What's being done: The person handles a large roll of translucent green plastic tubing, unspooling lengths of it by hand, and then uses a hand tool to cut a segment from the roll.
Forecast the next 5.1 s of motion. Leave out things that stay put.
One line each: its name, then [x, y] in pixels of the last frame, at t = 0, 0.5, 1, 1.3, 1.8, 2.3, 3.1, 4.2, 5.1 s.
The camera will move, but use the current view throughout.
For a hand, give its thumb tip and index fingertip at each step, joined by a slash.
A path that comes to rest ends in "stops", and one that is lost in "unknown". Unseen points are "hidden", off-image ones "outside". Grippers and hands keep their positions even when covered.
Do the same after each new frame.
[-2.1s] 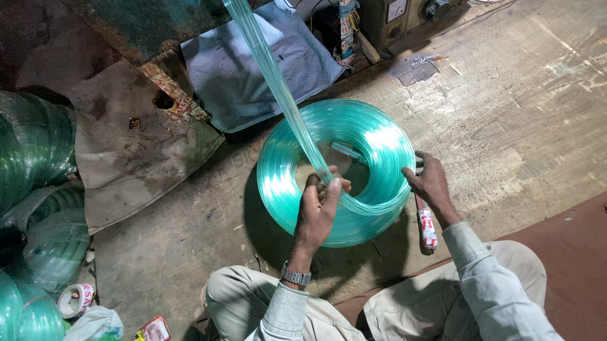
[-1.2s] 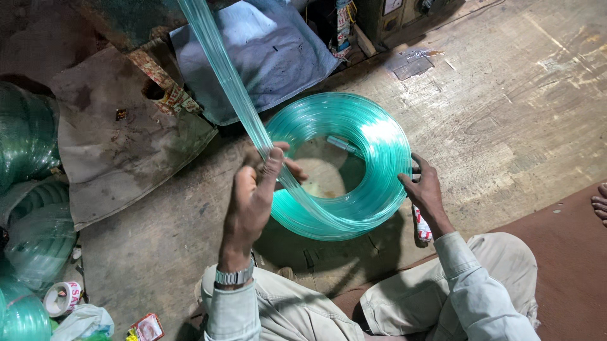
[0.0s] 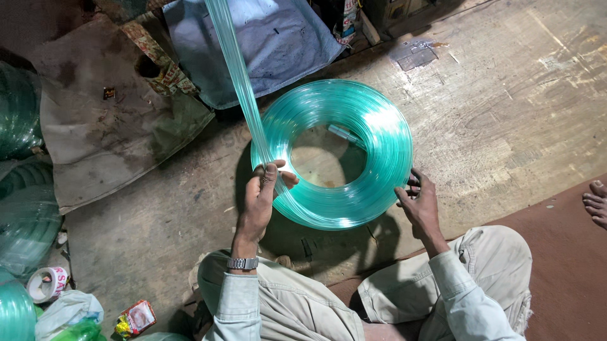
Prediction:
left hand: [271, 165]/[285, 165] [266, 174]/[280, 173] [262, 176]/[268, 172] [262, 179]/[268, 176] [257, 154]/[248, 154] [253, 153]/[249, 150] [256, 156]/[243, 150] [256, 152]/[247, 145] [264, 121]/[261, 109]
right hand: [396, 187]/[415, 168] [389, 193]/[413, 171] [355, 233]/[349, 221] [354, 233]/[349, 226] [337, 234]/[329, 223] [329, 238]/[309, 221] [318, 232]/[302, 223] [305, 224]/[296, 218] [340, 160]/[339, 147]

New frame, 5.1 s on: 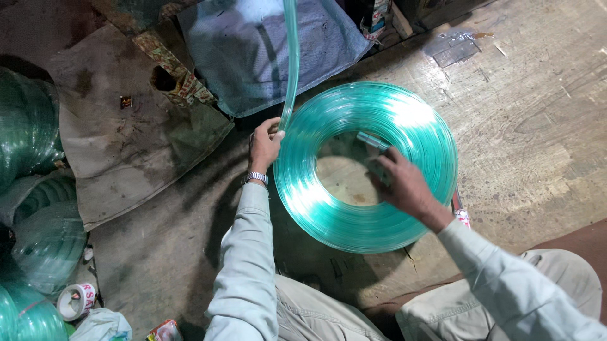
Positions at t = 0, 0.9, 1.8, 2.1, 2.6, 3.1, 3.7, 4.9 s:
left hand: [284, 132]/[280, 119] [282, 133]/[285, 115] [283, 133]/[293, 116] [283, 133]/[293, 116] [278, 152]/[284, 132] [278, 158]/[282, 138] [279, 171]/[279, 150] [276, 146]/[284, 130]
right hand: [371, 180]/[370, 165] outside [387, 11]/outside [394, 26]/[400, 1] [413, 43]/[417, 20] [415, 57]/[421, 33] [419, 68]/[430, 56] [422, 100]/[428, 85]

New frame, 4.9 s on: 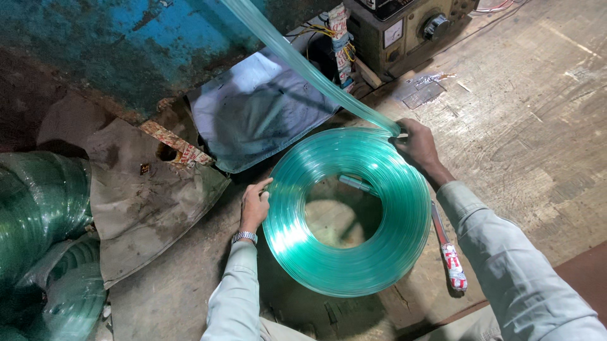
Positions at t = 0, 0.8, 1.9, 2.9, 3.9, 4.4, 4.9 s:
left hand: [267, 194]/[272, 179] [339, 142]/[340, 133] [396, 174]/[407, 169] [436, 211]/[403, 190] [436, 190]/[425, 178] [415, 185]/[419, 181] [398, 179]/[389, 187]
right hand: [391, 140]/[393, 127] [397, 156]/[394, 141] [409, 184]/[411, 170] [417, 197]/[413, 178] [405, 209]/[413, 185] [420, 213]/[426, 186] [438, 257]/[454, 241]

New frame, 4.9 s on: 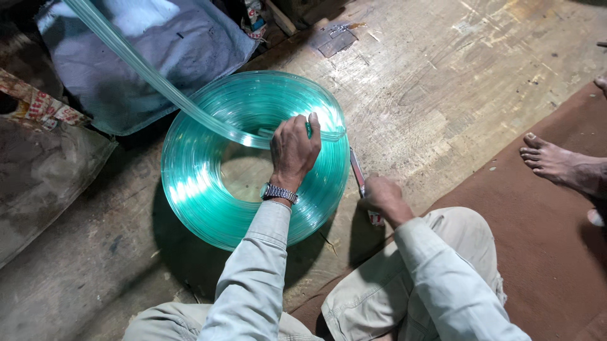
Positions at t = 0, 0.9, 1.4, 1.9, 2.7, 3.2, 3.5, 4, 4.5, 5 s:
knife with red and white wrapped handle: [366, 194] [319, 161] [326, 127] [330, 153] [371, 165] [330, 202] stops
long strand of green tubing: hidden hidden hidden hidden [176, 84] [146, 87] [138, 85] [157, 74] [176, 77] [149, 79]
short piece of green tubing: [273, 136] [273, 136] [273, 136] [273, 136] [273, 136] [273, 136] [273, 136] [274, 137] [275, 137] [313, 105]
left hand: [316, 114]/[308, 128] [309, 86]/[313, 115] [318, 86]/[338, 84] [335, 110]/[339, 123] [296, 111]/[317, 127] [228, 108]/[242, 101] [220, 126]/[233, 117] [229, 144]/[234, 131] [299, 157]/[295, 147] [287, 140]/[281, 147]
right hand: [359, 203]/[372, 187] [309, 160]/[311, 170] [319, 128]/[321, 140] [327, 156]/[331, 169] [364, 165]/[375, 171] [361, 182]/[371, 191] [322, 108]/[316, 105] [266, 147]/[253, 124] [268, 96]/[280, 123] [341, 57]/[325, 89]

